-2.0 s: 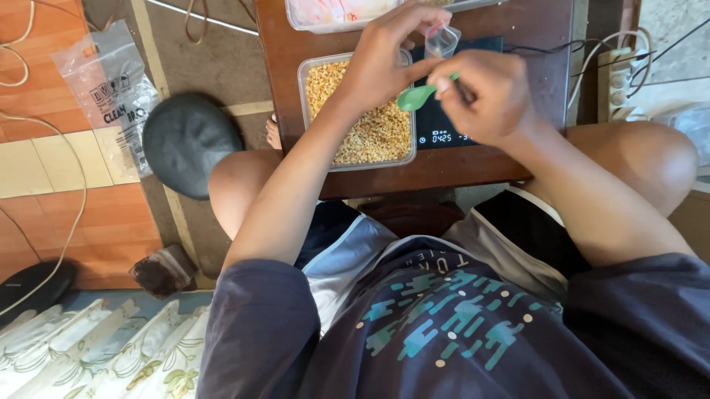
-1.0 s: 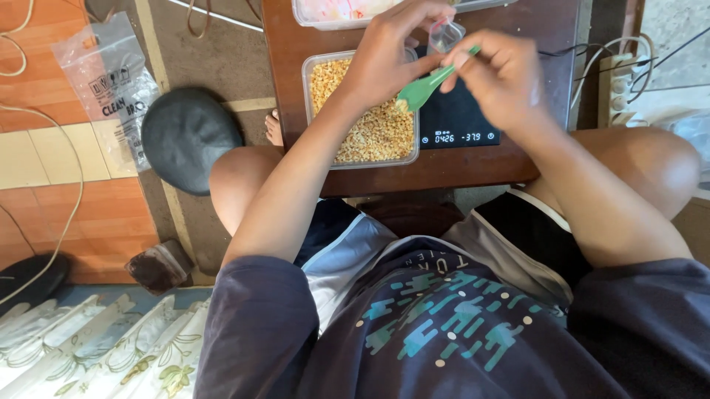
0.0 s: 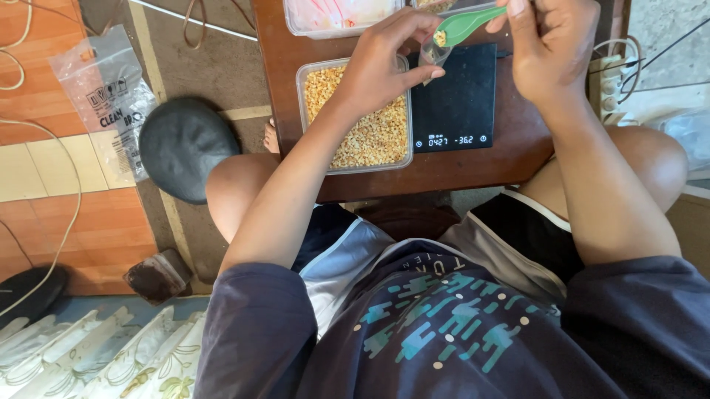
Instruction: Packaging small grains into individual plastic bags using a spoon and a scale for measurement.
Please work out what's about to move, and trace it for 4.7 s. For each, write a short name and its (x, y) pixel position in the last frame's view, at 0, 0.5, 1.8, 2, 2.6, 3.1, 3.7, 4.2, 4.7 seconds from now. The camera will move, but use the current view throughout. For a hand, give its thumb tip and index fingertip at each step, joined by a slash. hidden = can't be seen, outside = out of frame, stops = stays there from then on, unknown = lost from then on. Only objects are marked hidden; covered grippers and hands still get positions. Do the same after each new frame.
green plastic spoon: (472, 21) (471, 25) (403, 103) (398, 112) (444, 60) (472, 21) (467, 29) (413, 105) (396, 122)
left hand: (443, 72)/(444, 29) (444, 72)/(444, 27) (435, 57)/(435, 29) (438, 62)/(436, 29) (439, 64)/(441, 25) (445, 72)/(443, 25) (445, 68)/(440, 27) (440, 62)/(439, 32) (438, 62)/(434, 32)
right hand: outside/(497, 11) (506, 18)/(489, 23) (416, 89)/(412, 93) (410, 96)/(406, 101) (474, 30)/(462, 40) outside/(496, 26) (514, 5)/(499, 12) (426, 84)/(421, 92) (408, 105)/(403, 107)

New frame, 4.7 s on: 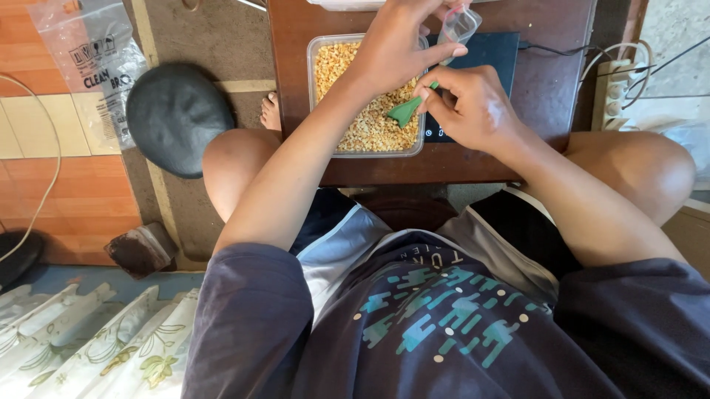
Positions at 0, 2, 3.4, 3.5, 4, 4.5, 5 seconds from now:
green plastic spoon: (409, 107) hidden (439, 24) (429, 43) (424, 54) (417, 65) (437, 35)
small clear plastic bag: (458, 28) (453, 34) (469, 102) (468, 107) (468, 109) (466, 107) (463, 104)
left hand: (460, 46)/(462, 13) (462, 52)/(460, 13) (484, 114)/(470, 82) (484, 120)/(469, 87) (486, 125)/(466, 91) (484, 121)/(464, 88) (477, 117)/(459, 85)

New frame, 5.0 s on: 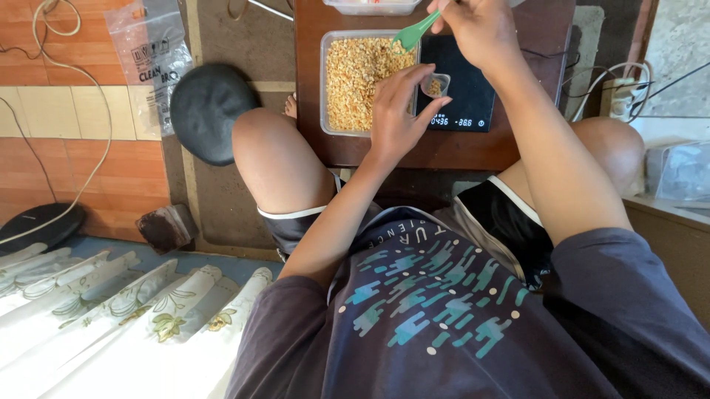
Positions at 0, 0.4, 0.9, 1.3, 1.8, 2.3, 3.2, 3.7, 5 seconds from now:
green plastic spoon: (418, 29) (444, 18) (449, 45) (442, 54) (438, 60) (418, 21) (404, 34) (432, 25) (441, 50)
left hand: (449, 98)/(432, 68) (445, 93)/(426, 64) (444, 95)/(421, 66) (444, 96)/(421, 64) (445, 97)/(424, 67) (445, 98)/(425, 67) (445, 97)/(424, 67) (443, 95)/(422, 65) (441, 97)/(417, 64)
right hand: outside/(433, 10) outside/(467, 2) (466, 8)/(468, 34) (455, 27)/(447, 38) (450, 37)/(446, 46) (448, 5)/(436, 25) (422, 13)/(410, 19) (462, 2)/(461, 29) (453, 24)/(447, 35)

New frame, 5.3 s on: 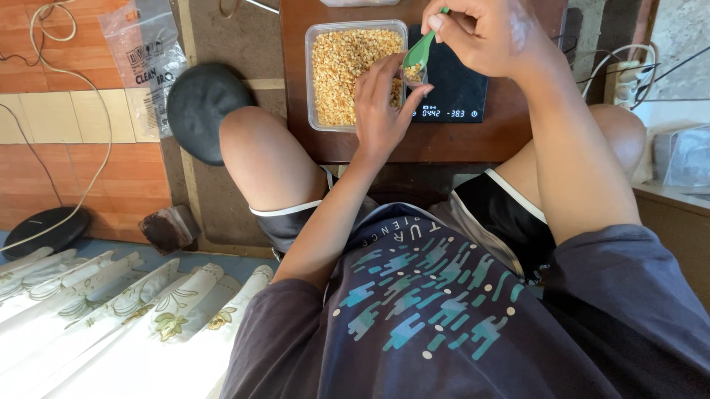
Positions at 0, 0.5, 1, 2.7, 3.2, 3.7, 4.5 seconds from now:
green plastic spoon: (425, 43) (424, 46) (403, 20) hidden (430, 39) (424, 43) (421, 49)
right hand: (435, 19)/(429, 30) (434, 21)/(429, 30) (411, 7)/(408, 13) unknown

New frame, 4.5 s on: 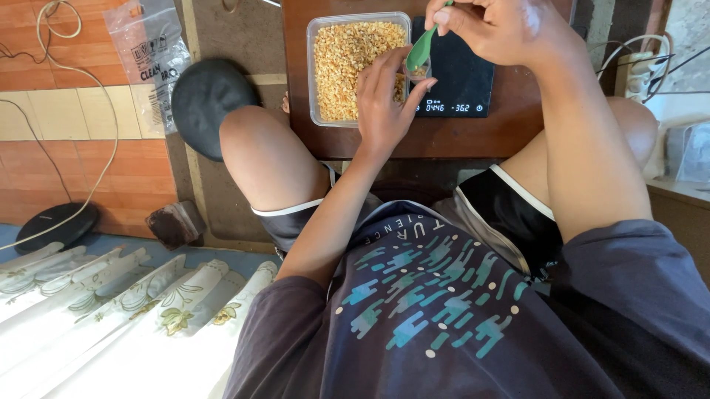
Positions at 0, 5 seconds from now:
green plastic spoon: (425, 41) (386, 18)
right hand: (440, 18)/(438, 26) (408, 3)/(410, 13)

